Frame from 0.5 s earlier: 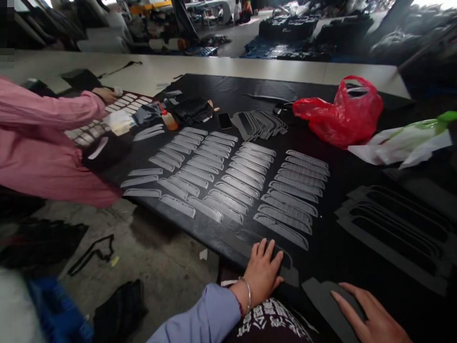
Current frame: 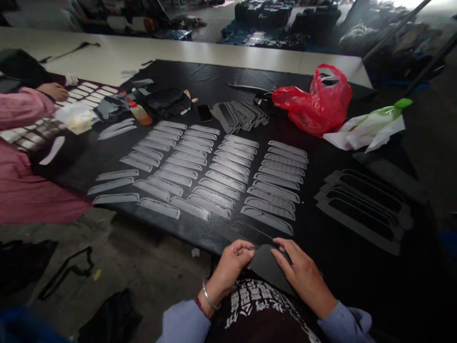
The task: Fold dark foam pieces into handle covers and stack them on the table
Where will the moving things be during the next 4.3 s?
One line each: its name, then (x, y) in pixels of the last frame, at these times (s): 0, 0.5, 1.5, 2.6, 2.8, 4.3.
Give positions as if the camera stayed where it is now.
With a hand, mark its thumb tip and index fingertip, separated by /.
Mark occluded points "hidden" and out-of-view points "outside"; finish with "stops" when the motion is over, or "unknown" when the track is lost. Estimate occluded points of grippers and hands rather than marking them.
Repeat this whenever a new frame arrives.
gray foam base pieces: (268, 267) (255, 246) (271, 253) (277, 252) (274, 261) (254, 252)
black and gray foam strip: (267, 220) (267, 220) (267, 218) (257, 229) (275, 253) (256, 241)
left hand: (256, 251)/(254, 250) (226, 229)/(226, 229) (242, 236)/(241, 229) (269, 246)/(264, 233) (246, 249)/(251, 234) (239, 247)/(243, 239)
right hand: (276, 252)/(273, 243) (282, 246)/(282, 252) (287, 235)/(286, 225) (284, 268)/(280, 268) (288, 281)/(279, 274) (275, 253)/(269, 240)

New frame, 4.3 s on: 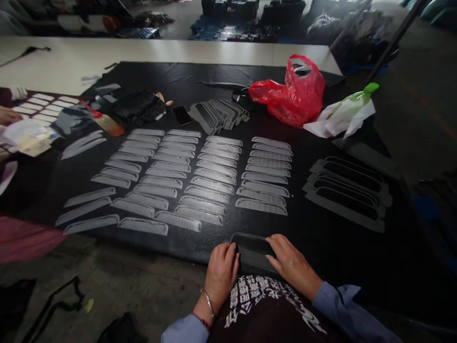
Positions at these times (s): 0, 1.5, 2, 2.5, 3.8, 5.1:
black and gray foam strip: (251, 245) (257, 245) (266, 246) (265, 245) (253, 242) (251, 251)
right hand: (271, 254)/(264, 241) (273, 254)/(269, 240) (296, 257)/(293, 260) (289, 260)/(291, 256) (261, 227)/(255, 216) (226, 228)/(223, 214)

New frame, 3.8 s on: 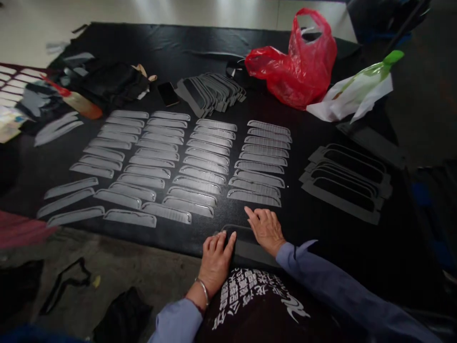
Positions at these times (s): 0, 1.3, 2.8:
black and gray foam strip: (244, 234) (241, 244) (285, 232)
left hand: (226, 249)/(235, 235) (225, 253)/(230, 243) (270, 246)/(276, 229)
right hand: (253, 219)/(247, 209) (217, 221)/(213, 206) (305, 256)/(304, 233)

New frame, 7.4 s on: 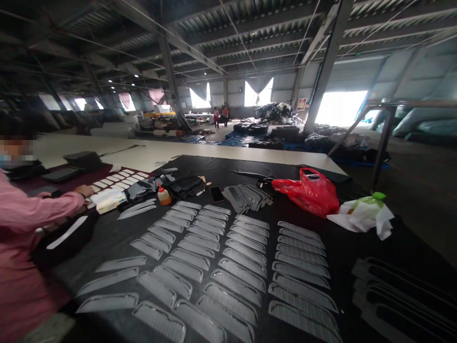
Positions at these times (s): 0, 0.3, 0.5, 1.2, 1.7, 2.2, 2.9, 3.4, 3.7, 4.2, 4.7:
right hand: (306, 303)/(292, 277) outside/(323, 320) outside outside outside outside outside outside outside outside outside

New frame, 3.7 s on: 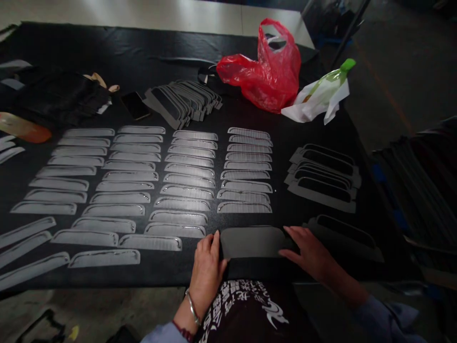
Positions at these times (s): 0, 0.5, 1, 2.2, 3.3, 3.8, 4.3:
black and gray foam strip: (245, 208) (241, 209) (242, 212) (215, 240) (251, 245) (246, 238) (246, 238)
left hand: (220, 256)/(220, 231) (231, 249)/(227, 232) (236, 247)/(238, 233) (223, 252)/(225, 238) (232, 268)/(236, 252) (228, 257)/(230, 238) (230, 254)/(232, 239)
right hand: (279, 245)/(280, 227) (271, 221)/(267, 216) (268, 221)/(265, 214) (249, 220)/(242, 211) (271, 257)/(266, 243) (264, 247)/(260, 235) (263, 248)/(259, 235)

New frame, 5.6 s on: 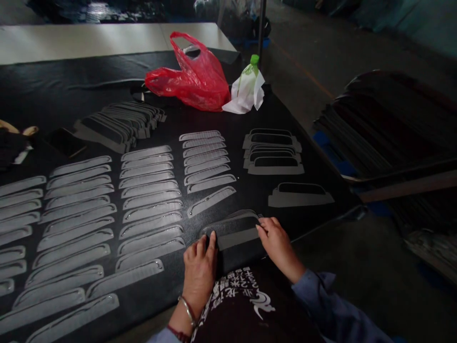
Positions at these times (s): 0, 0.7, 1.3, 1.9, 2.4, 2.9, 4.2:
black and gray foam strip: (233, 227) (232, 226) (232, 226) (232, 226) (232, 226) (233, 224) (222, 229)
left hand: (211, 250)/(214, 234) (210, 250)/(214, 235) (211, 251)/(213, 235) (213, 251)/(215, 233) (213, 251)/(215, 233) (219, 245)/(221, 229) (222, 247)/(220, 231)
right hand: (259, 225)/(256, 223) (256, 221)/(260, 224) (257, 219)/(260, 223) (257, 219)/(260, 223) (257, 219)/(260, 223) (257, 219)/(258, 222) (221, 211)/(216, 197)

